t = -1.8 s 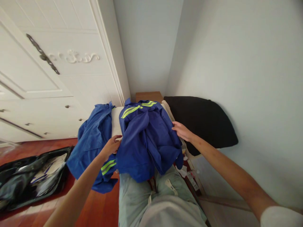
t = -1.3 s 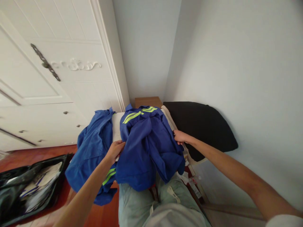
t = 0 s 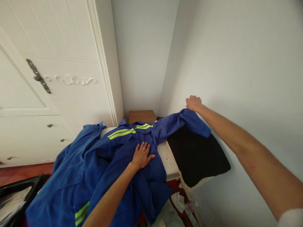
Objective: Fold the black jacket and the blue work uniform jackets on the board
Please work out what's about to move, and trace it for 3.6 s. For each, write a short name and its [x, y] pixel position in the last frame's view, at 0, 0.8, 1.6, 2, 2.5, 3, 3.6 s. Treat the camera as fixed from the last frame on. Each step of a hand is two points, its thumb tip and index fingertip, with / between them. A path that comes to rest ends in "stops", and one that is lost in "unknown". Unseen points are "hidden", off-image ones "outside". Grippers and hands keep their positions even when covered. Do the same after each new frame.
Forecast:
blue work jacket with neon chest stripes: [130, 161] [131, 160] [132, 161] [131, 162] [132, 162] [131, 169] [132, 167]
left hand: [154, 155]/[150, 145] [154, 155]/[149, 145] [154, 156]/[149, 145] [150, 162]/[145, 146] [137, 156]/[132, 145] [103, 181]/[99, 187] [65, 138]/[60, 144]
right hand: [183, 108]/[184, 104] [207, 113]/[199, 110] unknown

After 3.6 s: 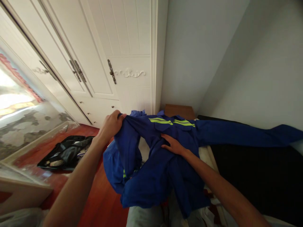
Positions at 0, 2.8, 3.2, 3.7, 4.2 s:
left hand: [126, 115]/[122, 119] [126, 122]/[124, 118] [170, 164]/[171, 154] [159, 176]/[157, 165] [160, 191]/[153, 188]
right hand: [162, 146]/[160, 136] [166, 129]/[164, 124] [167, 120]/[167, 119] [166, 116]/[167, 115] [167, 141]/[167, 133]

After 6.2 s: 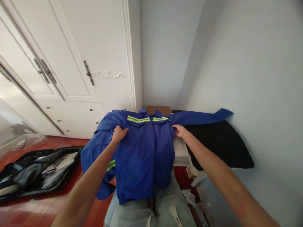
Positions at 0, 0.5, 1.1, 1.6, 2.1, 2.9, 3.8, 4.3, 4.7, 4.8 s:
blue work jacket with neon chest stripes: [145, 148] [149, 142] [151, 145] [149, 143] [150, 143] [150, 142] [152, 140] [151, 137] stops
left hand: [128, 129]/[122, 128] [126, 115]/[121, 113] [143, 125]/[141, 120] [142, 126]/[140, 121] stops
right hand: [172, 126]/[173, 126] [183, 112]/[185, 111] [159, 121]/[161, 117] [159, 116]/[158, 114] [146, 110]/[147, 111] [144, 109]/[142, 107] [137, 110]/[139, 113] [144, 111]/[144, 111] [139, 110]/[140, 111] [139, 111]/[140, 112]

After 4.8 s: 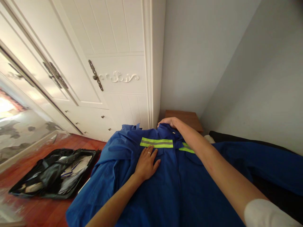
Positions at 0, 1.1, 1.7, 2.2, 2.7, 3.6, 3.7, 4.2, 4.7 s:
blue work jacket with neon chest stripes: [176, 180] [174, 180] [175, 180] [174, 184] [173, 184] [175, 198] [176, 199] outside [176, 218]
left hand: [160, 160]/[157, 150] [156, 129]/[155, 133] [168, 135]/[162, 132] [176, 158]/[170, 143] [182, 164]/[171, 149] [183, 201]/[180, 179] [184, 204]/[180, 181] outside/[177, 211] outside/[168, 207]
right hand: [157, 128]/[158, 129] [161, 124]/[161, 125] [179, 135]/[181, 137] [177, 144]/[175, 137] [172, 136]/[172, 137] [190, 210]/[186, 188] [190, 213]/[187, 190] outside outside

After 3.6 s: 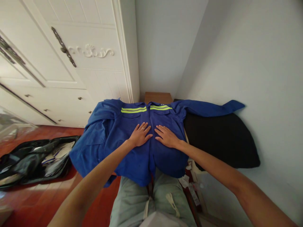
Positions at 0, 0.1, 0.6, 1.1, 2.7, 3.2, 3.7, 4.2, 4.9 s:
blue work jacket with neon chest stripes: [148, 136] [148, 136] [150, 142] [147, 142] [149, 144] [149, 148] stops
left hand: [152, 134]/[151, 126] [152, 135]/[151, 127] [147, 145]/[147, 136] [143, 147]/[143, 139] [144, 167]/[147, 170] [148, 182]/[146, 177] [147, 185]/[149, 181] [150, 199]/[150, 200] [144, 197]/[149, 193]
right hand: [156, 138]/[155, 130] [155, 139]/[155, 130] [154, 160]/[153, 147] [151, 164]/[152, 161] [159, 181]/[158, 173] [154, 190]/[152, 180] [156, 190]/[153, 175] [151, 167]/[149, 155] [149, 137]/[151, 128]

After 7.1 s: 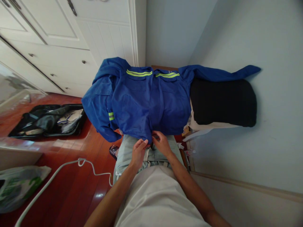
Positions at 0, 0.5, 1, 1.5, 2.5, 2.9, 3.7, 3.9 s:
left hand: [148, 140]/[146, 144] [145, 139]/[144, 145] [149, 141]/[149, 147] [150, 140]/[152, 144] [159, 143]/[158, 142] [157, 137]/[156, 141] [153, 136]/[157, 140] [152, 136]/[157, 141]
right hand: [152, 137]/[150, 133] [155, 132]/[153, 135] [156, 137]/[155, 138] [155, 141]/[155, 136] [158, 140]/[155, 139] [159, 138]/[159, 135] [159, 134]/[151, 132] [158, 135]/[151, 132]

